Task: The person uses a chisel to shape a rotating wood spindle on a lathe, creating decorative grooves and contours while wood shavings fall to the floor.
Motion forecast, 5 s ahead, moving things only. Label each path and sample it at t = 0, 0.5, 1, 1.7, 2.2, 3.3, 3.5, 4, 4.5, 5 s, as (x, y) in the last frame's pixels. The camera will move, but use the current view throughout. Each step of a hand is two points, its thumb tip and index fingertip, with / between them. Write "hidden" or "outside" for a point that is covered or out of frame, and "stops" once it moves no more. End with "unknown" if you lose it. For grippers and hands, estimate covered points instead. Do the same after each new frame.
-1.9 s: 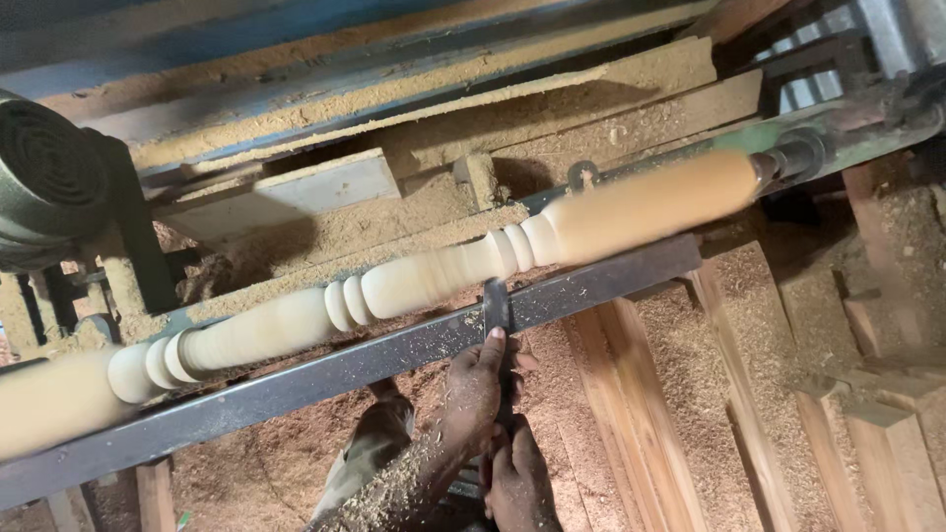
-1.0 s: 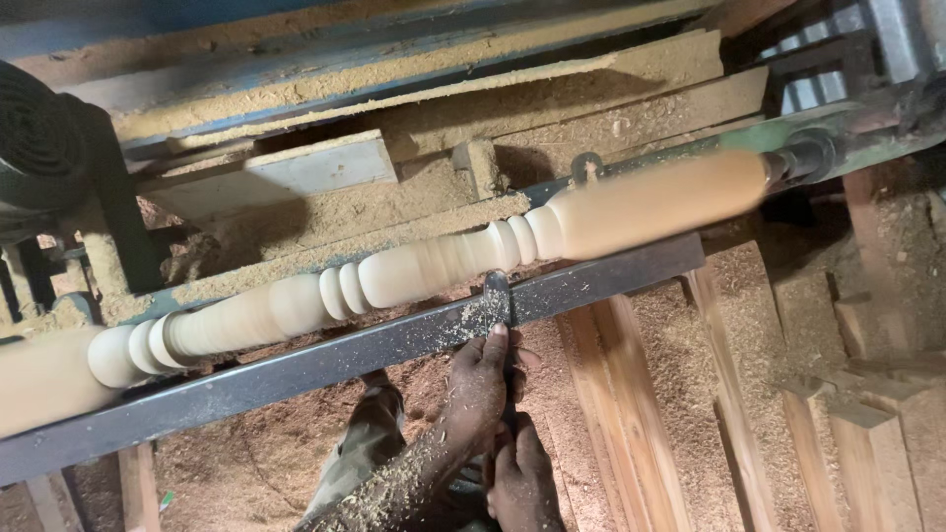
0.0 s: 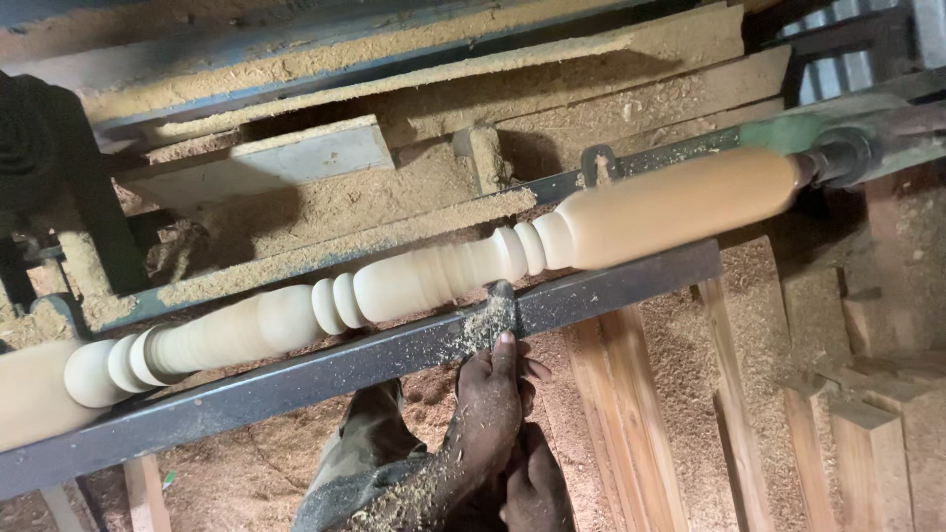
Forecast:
left hand: (502, 340)/(529, 360) (501, 343)/(522, 358) (505, 347)/(529, 367) (503, 344)/(529, 370) (498, 343)/(539, 377) (495, 343)/(515, 362) stops
right hand: (515, 442)/(504, 431) (503, 450)/(489, 443) (509, 455)/(505, 428) (535, 450)/(536, 426) (552, 431)/(536, 432) (537, 443)/(521, 447) (527, 443)/(518, 457) (515, 444)/(502, 457) (505, 443)/(494, 454) (497, 443)/(484, 458)

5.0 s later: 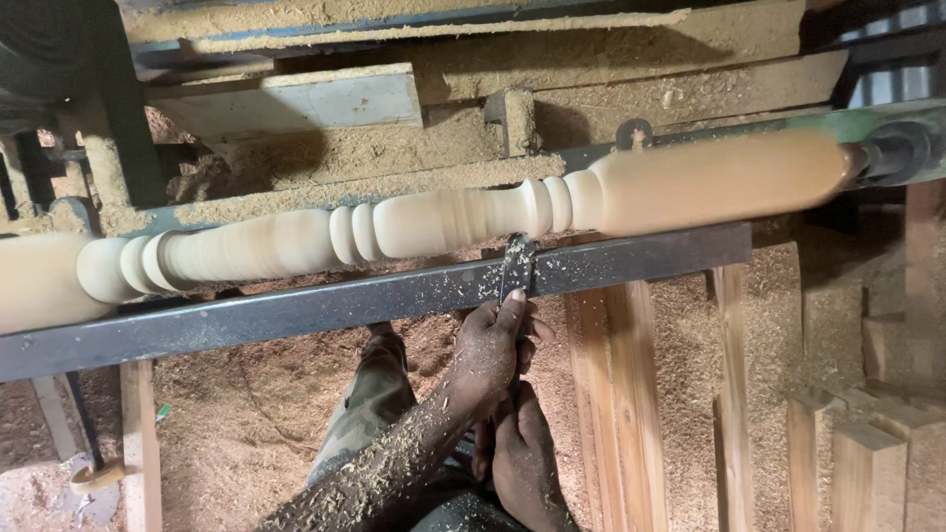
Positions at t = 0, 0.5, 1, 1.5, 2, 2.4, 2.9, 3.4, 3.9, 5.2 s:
narrow dark round-nosed chisel: (510, 332) (520, 335) (528, 337) (530, 345) (529, 345) (523, 340) (514, 339) (518, 338) (531, 346) (521, 340)
right hand: (501, 394)/(486, 408) (520, 400)/(507, 406) (535, 396)/(523, 409) (540, 391)/(531, 404) (542, 391)/(530, 406) (528, 395)/(516, 405) (515, 400)/(503, 406) (520, 398)/(505, 408) (542, 395)/(532, 406) (521, 396)/(509, 409)

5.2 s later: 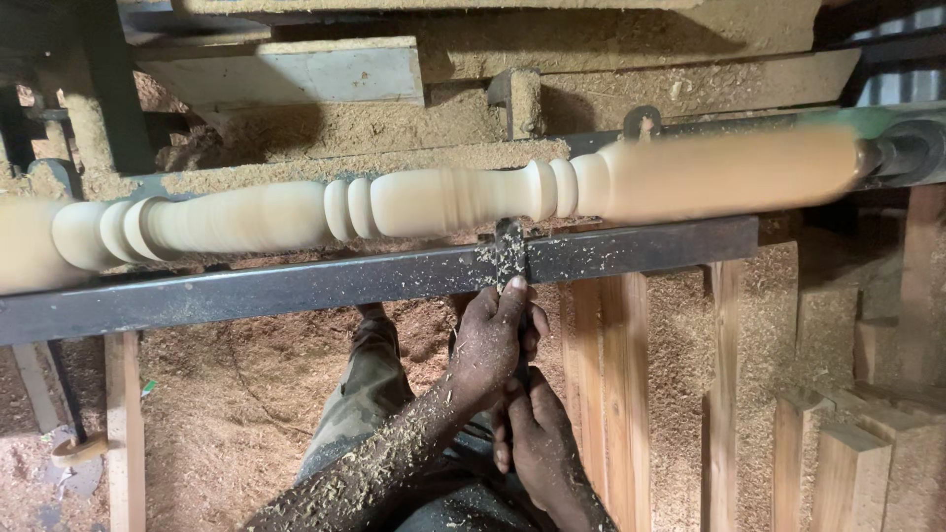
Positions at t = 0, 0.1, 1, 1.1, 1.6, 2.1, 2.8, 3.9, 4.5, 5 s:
narrow dark round-nosed chisel: (517, 328) (517, 328) (359, 378) (298, 378) (203, 356) (216, 338) (227, 334) stops
left hand: (516, 278)/(531, 315) (515, 284)/(529, 311) (277, 378)/(343, 372) (214, 384)/(292, 365) (168, 317)/(215, 332) (177, 302)/(217, 318) (177, 296)/(211, 315) (185, 291)/(230, 309) (174, 287)/(235, 301) (179, 284)/(243, 302)
right hand: (515, 385)/(502, 397) (515, 381)/(498, 394) (419, 434)/(417, 395) (343, 436)/(352, 403) (217, 418)/(223, 435) (238, 395)/(247, 414) (250, 391)/(266, 417) (234, 408)/(271, 363) (250, 394)/(273, 355) (243, 399)/(274, 357)

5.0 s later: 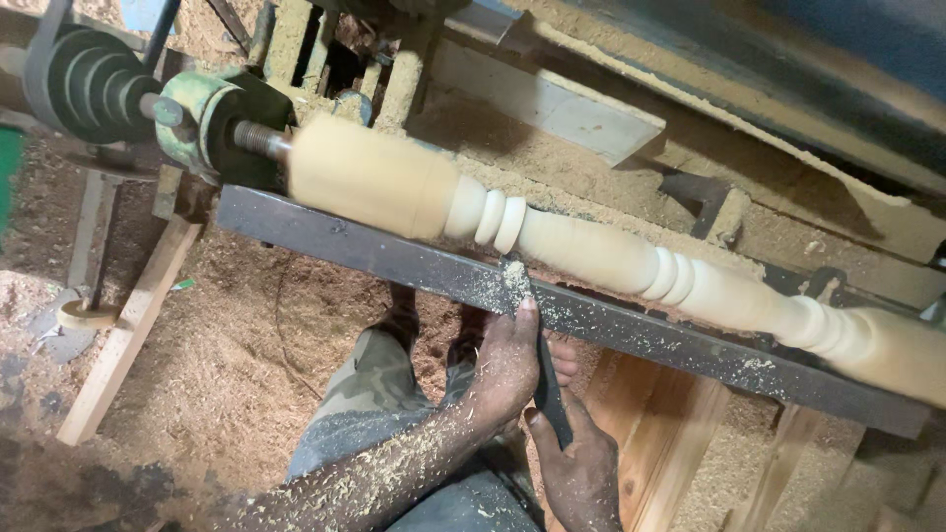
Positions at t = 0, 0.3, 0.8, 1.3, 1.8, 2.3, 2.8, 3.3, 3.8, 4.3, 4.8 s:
narrow dark round-nosed chisel: (538, 355) (538, 354) (533, 368) (529, 367) (536, 363) (535, 369) (533, 368) (537, 368) (541, 362) (542, 365) (477, 406)
left hand: (528, 300)/(549, 329) (527, 300)/(549, 333) (534, 321)/(541, 345) (529, 311)/(544, 343) (527, 306)/(546, 343) (534, 318)/(544, 343) (532, 318)/(546, 356) (532, 310)/(550, 362) (529, 309)/(553, 353) (525, 310)/(557, 346) (392, 305)/(445, 328)
right hand: (531, 416)/(549, 385) (530, 415)/(549, 384) (512, 428)/(532, 399) (513, 427)/(530, 403) (524, 423)/(541, 395) (514, 432)/(541, 403) (510, 437)/(545, 410) (519, 428)/(539, 404) (527, 423)/(546, 397) (535, 420)/(550, 395) (513, 465)/(520, 413)

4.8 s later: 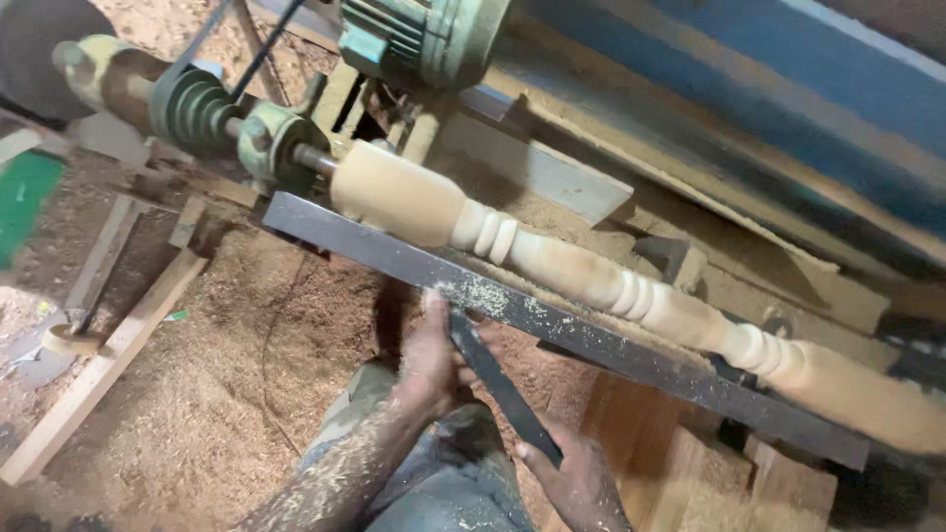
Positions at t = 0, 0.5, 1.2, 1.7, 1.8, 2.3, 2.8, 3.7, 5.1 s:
narrow dark round-nosed chisel: (500, 384) (200, 363) outside outside outside outside hidden hidden hidden
wide flat chisel with wooden handle: hidden outside outside outside outside (6, 298) (497, 429) (556, 365) (568, 368)
left hand: (430, 297)/(470, 325) (222, 381)/(245, 385) outside outside outside outside (464, 342)/(490, 362) (557, 350)/(564, 374) (571, 348)/(577, 386)
right hand: (523, 448)/(529, 407) (216, 388)/(230, 339) outside outside outside (198, 347)/(168, 298) (475, 479)/(516, 433) (523, 416)/(546, 398) (535, 420)/(558, 399)

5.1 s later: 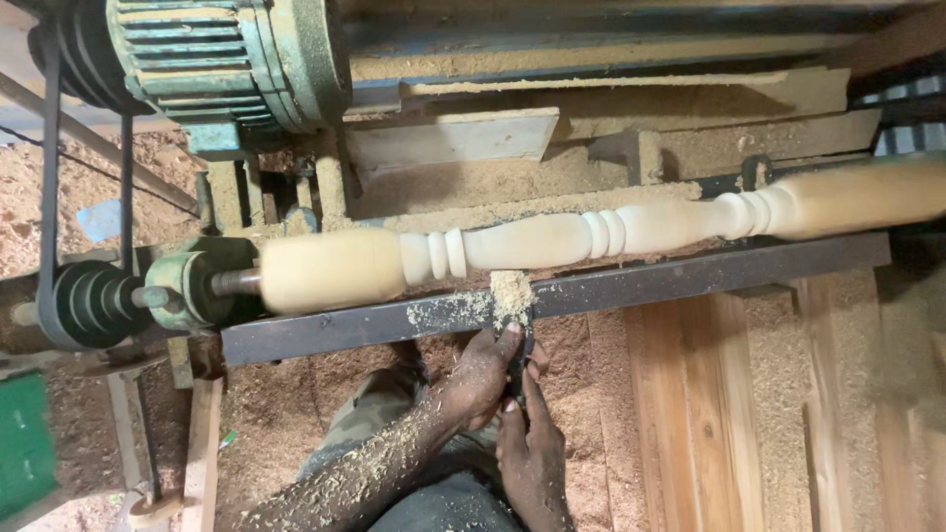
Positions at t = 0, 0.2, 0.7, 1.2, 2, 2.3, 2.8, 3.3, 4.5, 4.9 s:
wide flat chisel with wooden handle: (514, 344) (517, 341) (528, 341) (543, 340) (567, 340) (592, 370) (509, 345) (506, 343) (510, 335) (516, 335)
left hand: (509, 323)/(533, 355) (513, 322)/(536, 354) (524, 322)/(544, 349) (541, 320)/(560, 348) (569, 330)/(582, 339) (531, 469)/(519, 470) (491, 324)/(523, 342) (489, 316)/(519, 338) (495, 309)/(530, 341) (502, 304)/(539, 338)
right hand: (512, 407)/(529, 370) (514, 406)/(531, 369) (525, 402)/(541, 368) (539, 400)/(558, 370) (568, 405)/(582, 373) (597, 435)/(615, 399) (497, 410)/(521, 375) (495, 404)/(517, 366) (501, 400)/(521, 360) (504, 394)/(527, 359)

